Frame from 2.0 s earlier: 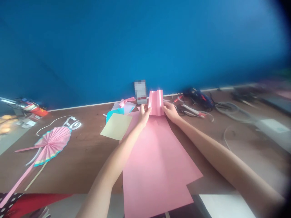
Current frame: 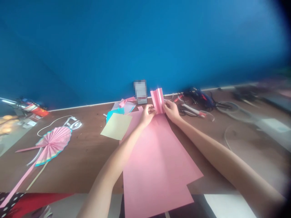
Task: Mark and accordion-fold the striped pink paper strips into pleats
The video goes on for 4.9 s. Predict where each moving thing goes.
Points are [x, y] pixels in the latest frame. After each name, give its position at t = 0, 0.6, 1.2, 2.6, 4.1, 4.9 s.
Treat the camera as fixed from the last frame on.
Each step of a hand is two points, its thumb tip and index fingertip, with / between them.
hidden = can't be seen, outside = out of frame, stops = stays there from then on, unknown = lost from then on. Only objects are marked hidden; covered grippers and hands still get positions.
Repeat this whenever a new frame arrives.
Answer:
striped pink pleated paper: [158, 101] [153, 102] [153, 101] [154, 100] [155, 104] [159, 107]
left hand: [157, 111]/[154, 107] [156, 109]/[156, 109] [156, 108]/[154, 109] [153, 106]/[154, 108] [153, 107]/[152, 109] [150, 106]/[148, 110]
right hand: [164, 104]/[164, 107] [159, 108]/[160, 110] [157, 110]/[157, 114] [156, 111]/[154, 113] [162, 108]/[162, 111] [171, 104]/[169, 107]

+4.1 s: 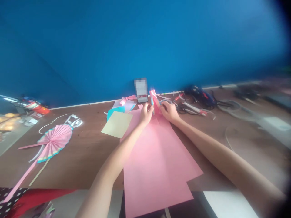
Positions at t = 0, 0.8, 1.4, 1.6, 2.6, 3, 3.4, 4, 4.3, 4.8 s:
striped pink pleated paper: [155, 102] [159, 105] [159, 101] [159, 102] [153, 100] stops
left hand: [153, 105]/[152, 108] [150, 104]/[149, 108] [148, 104]/[148, 105] [151, 105]/[150, 106] [154, 105]/[153, 105] [154, 105]/[154, 104] [155, 106]/[152, 101] [151, 103]/[151, 106] [149, 102]/[150, 105] [148, 103]/[148, 103]
right hand: [162, 106]/[162, 109] [172, 102]/[170, 105] [175, 101]/[173, 102] [172, 102]/[170, 99] [157, 107]/[156, 107] [159, 107]/[157, 106] [159, 107]/[156, 106] [156, 110]/[154, 107] [156, 110]/[154, 107] [155, 112]/[153, 105]

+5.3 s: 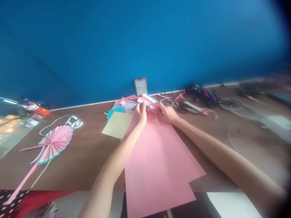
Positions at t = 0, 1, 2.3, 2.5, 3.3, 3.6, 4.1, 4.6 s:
striped pink pleated paper: [149, 102] [153, 105] [156, 108] [155, 109] [154, 110] [155, 110] [156, 106] [150, 102]
left hand: [145, 102]/[145, 102] [146, 102]/[146, 107] [152, 104]/[151, 105] [152, 105]/[151, 104] [150, 104]/[150, 104] [147, 102]/[150, 103] [152, 105]/[148, 102] [151, 104]/[142, 99]
right hand: [158, 110]/[154, 104] [156, 111]/[156, 107] [162, 105]/[159, 105] [162, 106]/[158, 103] [161, 107]/[158, 107] [162, 107]/[158, 107] [164, 103]/[162, 100] [156, 113]/[152, 111]

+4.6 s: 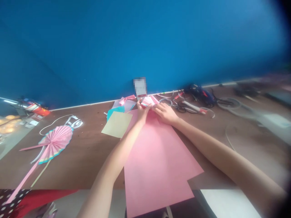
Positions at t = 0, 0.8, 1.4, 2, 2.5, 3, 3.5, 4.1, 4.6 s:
striped pink pleated paper: [150, 102] [153, 107] [152, 110] [156, 114] [155, 114] [155, 116] [156, 116] [159, 119] [159, 119]
left hand: [150, 104]/[141, 98] [144, 105]/[143, 102] [142, 106]/[138, 101] [150, 103]/[147, 101] [148, 103]/[145, 101] [153, 108]/[151, 105] [151, 106]/[151, 106] [154, 113]/[154, 111] [154, 111]/[155, 112]
right hand: [155, 112]/[151, 110] [158, 106]/[158, 98] [161, 104]/[159, 102] [161, 104]/[158, 102] [158, 108]/[156, 105] [158, 107]/[157, 107] [159, 107]/[158, 107] [157, 110]/[156, 111] [158, 109]/[157, 110]

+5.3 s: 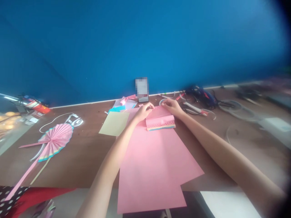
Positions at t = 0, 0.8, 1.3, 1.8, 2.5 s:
left hand: [152, 110]/[153, 109] [149, 107]/[148, 105] stops

